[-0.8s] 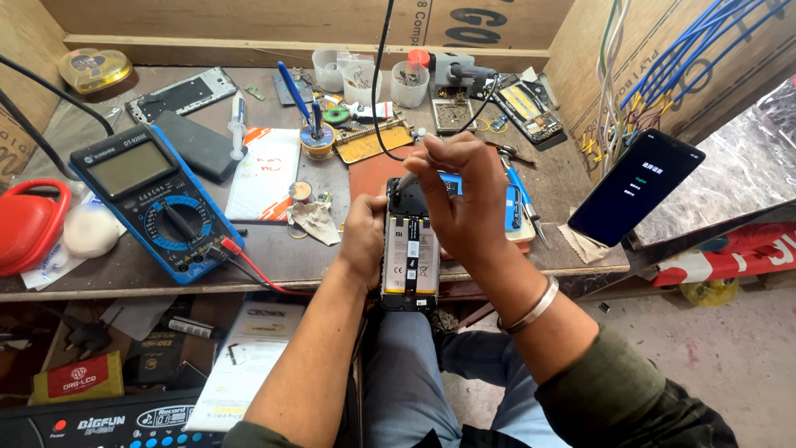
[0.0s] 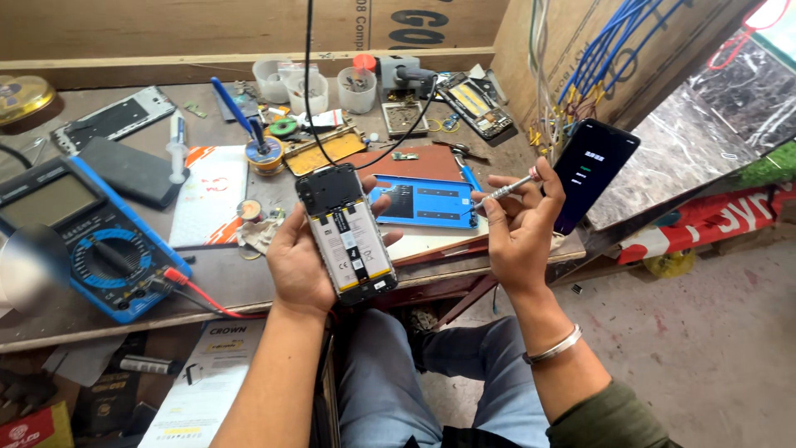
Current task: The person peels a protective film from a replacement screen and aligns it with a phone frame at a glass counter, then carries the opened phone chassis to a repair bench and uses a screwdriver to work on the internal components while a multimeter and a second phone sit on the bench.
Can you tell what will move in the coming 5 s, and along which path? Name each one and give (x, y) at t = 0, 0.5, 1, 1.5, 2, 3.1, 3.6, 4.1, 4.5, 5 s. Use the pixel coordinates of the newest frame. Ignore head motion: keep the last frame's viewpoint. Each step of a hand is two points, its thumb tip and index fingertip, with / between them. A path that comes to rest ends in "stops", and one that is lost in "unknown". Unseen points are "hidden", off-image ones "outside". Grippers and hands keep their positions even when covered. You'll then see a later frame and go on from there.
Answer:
opened phone chassis with exposed battery: (346, 235) (344, 233) (338, 223) (349, 224) (364, 228) (352, 232) (362, 233) (374, 237) stops
silver precision screwdriver: (504, 192) (486, 214) (522, 195) (509, 199) (486, 174) (471, 159) (461, 165) (483, 143) (439, 144) (461, 145)
left hand: (298, 199)/(347, 170) (297, 208)/(349, 179) (300, 201)/(344, 171) (300, 191)/(358, 176) (329, 196)/(381, 187) (317, 210)/(366, 188) (325, 202)/(382, 191) (341, 207)/(398, 200) (354, 211)/(392, 192) (352, 212)/(395, 196)
right hand: (490, 203)/(539, 163) (475, 228)/(522, 183) (512, 205)/(565, 167) (498, 209)/(541, 169) (468, 191)/(526, 136) (455, 172)/(507, 114) (447, 181)/(480, 124) (465, 154)/(536, 103) (423, 155)/(485, 99) (444, 151)/(510, 103)

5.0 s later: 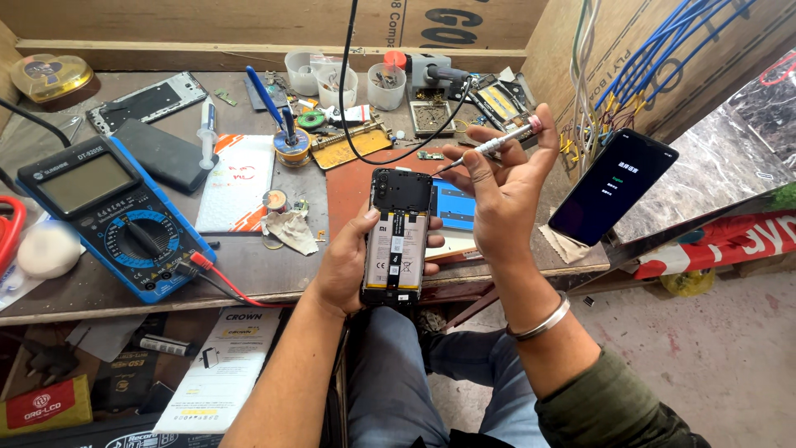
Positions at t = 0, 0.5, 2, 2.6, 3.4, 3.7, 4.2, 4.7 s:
silver precision screwdriver: (488, 148) (489, 149) (487, 148) (476, 156) (454, 167) (453, 169) (456, 163) (463, 148)
right hand: (470, 153)/(541, 109) (470, 154)/(541, 110) (468, 152)/(539, 107) (452, 167)/(519, 126) (469, 155)/(476, 141) (453, 152)/(482, 146) (467, 150)/(487, 143) (452, 162)/(495, 118)

